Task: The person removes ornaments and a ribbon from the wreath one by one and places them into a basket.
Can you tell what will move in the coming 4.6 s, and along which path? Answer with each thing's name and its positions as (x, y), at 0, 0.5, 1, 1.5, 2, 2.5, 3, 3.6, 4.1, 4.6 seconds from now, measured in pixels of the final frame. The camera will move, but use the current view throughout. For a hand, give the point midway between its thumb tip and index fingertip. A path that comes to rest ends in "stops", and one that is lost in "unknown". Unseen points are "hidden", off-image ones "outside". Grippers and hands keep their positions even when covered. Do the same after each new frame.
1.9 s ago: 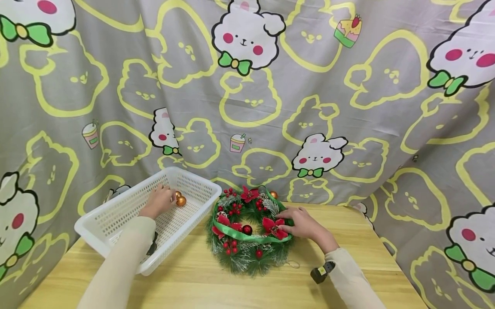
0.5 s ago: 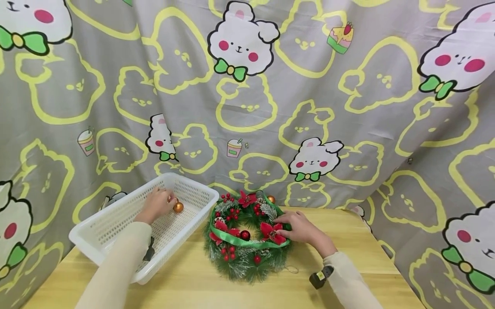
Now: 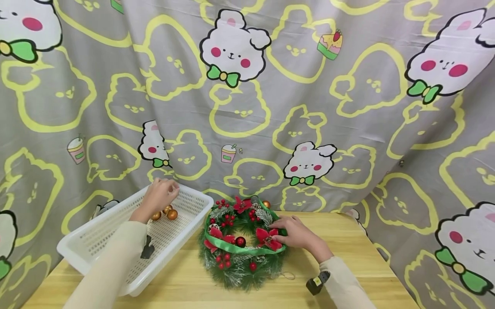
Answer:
left hand: (177, 191) (200, 180) (228, 184) (250, 192) (259, 202) (258, 208) (253, 208) (253, 208) (255, 203) (254, 198)

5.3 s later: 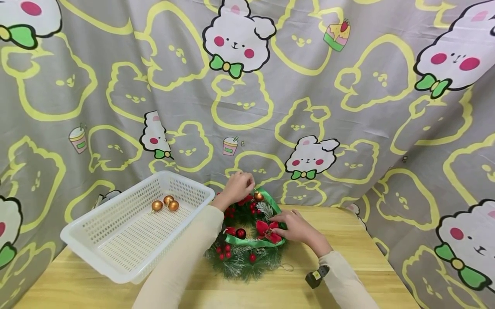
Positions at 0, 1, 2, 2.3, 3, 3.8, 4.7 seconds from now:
gold ball ornament: (258, 197) (241, 187) (205, 174) (186, 178) (158, 187) (161, 207) (162, 210)
left hand: (254, 186) (243, 174) (204, 157) (185, 159) (153, 175) (155, 194) (160, 197)

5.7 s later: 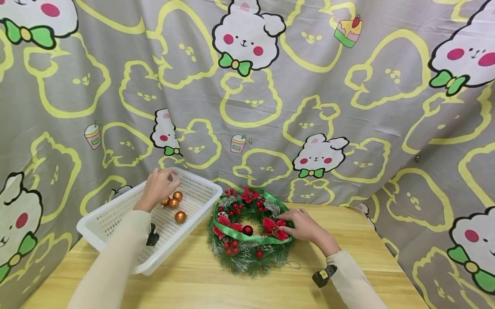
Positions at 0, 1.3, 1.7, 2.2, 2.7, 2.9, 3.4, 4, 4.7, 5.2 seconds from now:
red ball ornament: (247, 230) (247, 230) (247, 230) (247, 230) (248, 230) (250, 227) (251, 224) (252, 217) (253, 199) (245, 177)
left hand: (176, 178) (257, 186) (256, 210) (254, 223) (252, 227) (252, 227) (253, 227) (254, 220) (255, 203) (247, 179)

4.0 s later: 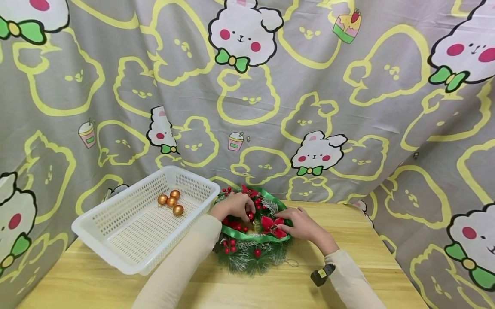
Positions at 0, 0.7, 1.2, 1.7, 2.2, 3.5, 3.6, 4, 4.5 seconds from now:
red ball ornament: (250, 215) (251, 198) (243, 176) (215, 161) (185, 164) (157, 194) (157, 195) (156, 200) (157, 202)
left hand: (252, 219) (253, 201) (244, 177) (216, 162) (186, 165) (157, 196) (157, 197) (155, 201) (156, 204)

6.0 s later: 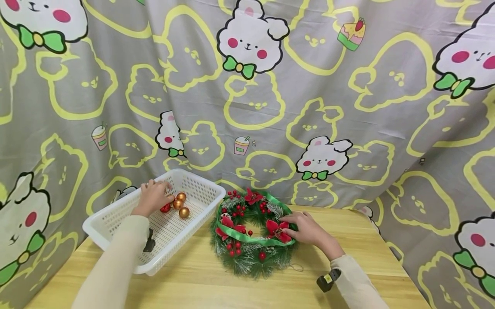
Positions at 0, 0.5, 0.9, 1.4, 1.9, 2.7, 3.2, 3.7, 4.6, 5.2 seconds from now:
green satin ribbon: (250, 240) (250, 240) (250, 240) (250, 240) (255, 239) (260, 221) (261, 200) (263, 200) (260, 189) (264, 189)
left hand: (171, 193) (210, 176) (247, 211) (256, 241) (256, 243) (259, 224) (260, 202) (263, 203) (258, 190) (263, 191)

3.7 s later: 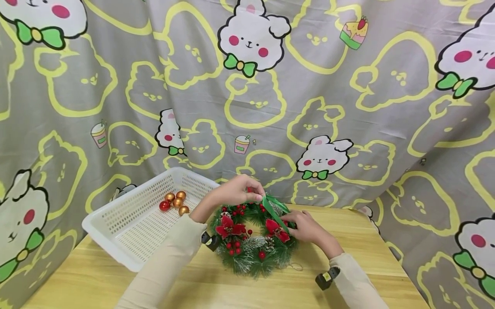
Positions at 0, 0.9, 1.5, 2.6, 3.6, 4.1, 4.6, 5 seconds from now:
green satin ribbon: (264, 199) (260, 188) (265, 188) (290, 180) (248, 132) (209, 110) (188, 102) (173, 100)
left hand: (263, 202) (259, 190) (263, 190) (293, 180) (248, 130) (207, 108) (186, 99) (170, 97)

